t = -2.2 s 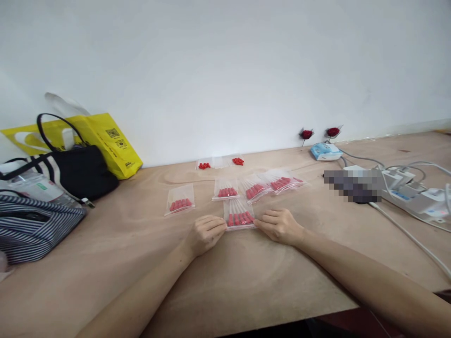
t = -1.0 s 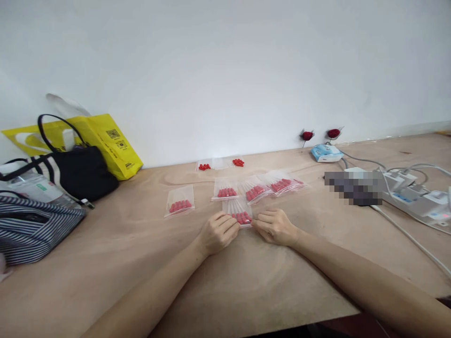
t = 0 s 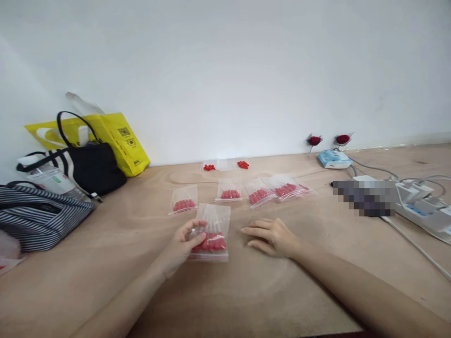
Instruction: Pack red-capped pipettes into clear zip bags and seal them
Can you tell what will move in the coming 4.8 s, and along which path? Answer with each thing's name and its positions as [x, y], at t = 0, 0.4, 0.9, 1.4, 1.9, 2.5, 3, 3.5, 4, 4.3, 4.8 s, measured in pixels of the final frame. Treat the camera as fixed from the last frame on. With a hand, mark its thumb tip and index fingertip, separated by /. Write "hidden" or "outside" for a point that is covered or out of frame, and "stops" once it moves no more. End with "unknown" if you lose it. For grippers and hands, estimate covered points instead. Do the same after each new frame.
clear zip bag of red-capped pipettes: [211, 234] [213, 188] [214, 191] stops
clear zip bag of red-capped pipettes: [184, 200] [184, 200] [184, 200] [235, 234] [239, 221] [239, 222] [240, 222] [238, 217] stops
left hand: [210, 231]/[208, 223] [210, 187]/[207, 179] [181, 219]/[185, 207] [231, 254]/[241, 240] [227, 245]/[232, 232] [228, 234]/[231, 233] [227, 233]/[230, 233] [247, 230]/[249, 231] stops
right hand: [250, 245]/[242, 235] [261, 231]/[250, 229] [262, 229]/[252, 226] [266, 224]/[255, 221] [258, 246]/[255, 227] [257, 230]/[255, 229] [258, 228]/[260, 231] [253, 230]/[252, 230] stops

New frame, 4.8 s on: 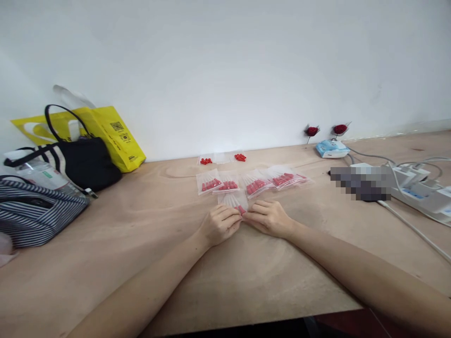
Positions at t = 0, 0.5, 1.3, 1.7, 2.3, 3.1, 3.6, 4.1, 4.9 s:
clear zip bag of red-capped pipettes: [233, 204] [236, 203] [236, 207] [227, 219] [194, 183] [193, 187] stops
clear zip bag of red-capped pipettes: [254, 183] [254, 183] [254, 183] [254, 183] [255, 185] [241, 205] [233, 206] stops
left hand: [240, 219]/[242, 221] [240, 219]/[242, 221] [229, 225]/[218, 227] [226, 216]/[216, 204] [188, 184]/[183, 173] [235, 232]/[240, 220] [226, 221]/[233, 220] [226, 222]/[227, 226] [224, 221]/[230, 223]
right hand: [248, 219]/[246, 219] [248, 219]/[245, 219] [248, 221]/[253, 221] [245, 229]/[245, 228] [269, 194]/[259, 187] [250, 220]/[243, 223] [253, 214]/[253, 215] [253, 213]/[256, 216] [232, 217]/[234, 218]

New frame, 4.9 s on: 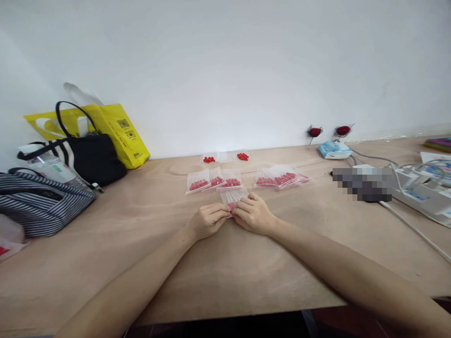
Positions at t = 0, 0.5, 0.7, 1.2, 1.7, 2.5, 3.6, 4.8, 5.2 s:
clear zip bag of red-capped pipettes: [235, 200] [235, 201] [237, 200] [235, 201] [221, 214] [188, 183] [184, 185] stops
clear zip bag of red-capped pipettes: [283, 176] [283, 176] [283, 176] [283, 176] [283, 176] [284, 178] [238, 205] [235, 203] [236, 201]
left hand: [227, 217]/[232, 219] [224, 217]/[227, 220] [226, 216]/[229, 217] [227, 216]/[230, 217] [222, 215]/[219, 203] [178, 183]/[174, 180] [237, 222]/[241, 215] [225, 219]/[227, 221] [229, 219]/[231, 220]
right hand: [234, 213]/[236, 215] [251, 208]/[256, 211] [252, 209]/[257, 212] [250, 212]/[258, 213] [241, 231]/[243, 227] [279, 189]/[272, 181] [245, 218]/[241, 217] [250, 214]/[253, 216] [236, 220]/[238, 219]

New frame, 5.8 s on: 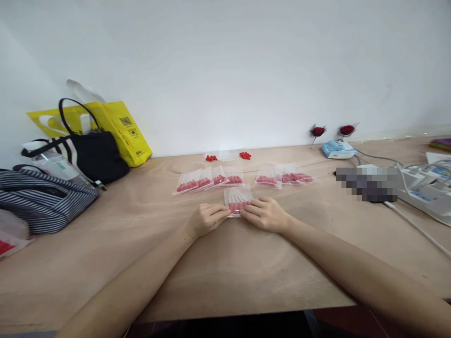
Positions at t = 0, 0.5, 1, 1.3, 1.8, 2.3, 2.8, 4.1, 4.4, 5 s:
clear zip bag of red-capped pipettes: [239, 200] [238, 200] [237, 201] [233, 200] [234, 200] [237, 198] [240, 198] [244, 197] [244, 200] [273, 176]
left hand: [230, 216]/[232, 215] [230, 217]/[233, 217] [234, 218]/[236, 216] [242, 216]/[244, 216] [240, 216]/[241, 216] [237, 214]/[239, 213] [232, 214]/[235, 215] [232, 214]/[236, 216] [230, 215]/[234, 215] [230, 213]/[232, 208]
right hand: [246, 215]/[244, 214] [249, 214]/[248, 213] [252, 214]/[252, 214] [248, 215]/[246, 215] [250, 214]/[248, 216] [251, 211]/[249, 213] [254, 209]/[253, 210] [256, 209]/[259, 210] [257, 215]/[268, 213] [277, 177]/[280, 181]

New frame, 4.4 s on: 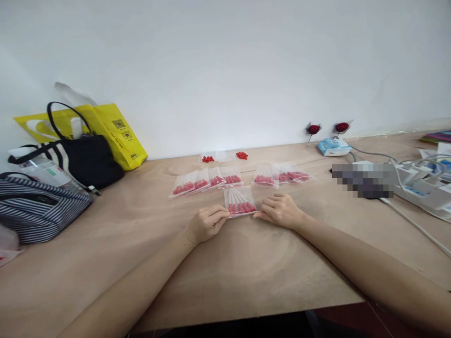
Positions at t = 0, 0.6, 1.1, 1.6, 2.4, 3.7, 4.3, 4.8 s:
clear zip bag of red-capped pipettes: [240, 202] [268, 177] [239, 174] [246, 175] stops
clear zip bag of red-capped pipettes: [266, 177] hidden hidden [268, 180] [247, 208] [236, 202] stops
left hand: [227, 216]/[231, 217] [227, 215]/[229, 209] [227, 215]/[228, 214] [227, 214]/[229, 215] [233, 192]/[238, 186] [226, 217]/[229, 217] [227, 217]/[232, 217] [229, 218]/[234, 218]
right hand: [254, 215]/[265, 213] [274, 176]/[277, 180] [251, 177]/[250, 178] [275, 185]/[273, 187] [258, 217]/[251, 217] [256, 212]/[255, 213] [247, 212]/[245, 211] [240, 217]/[238, 218]

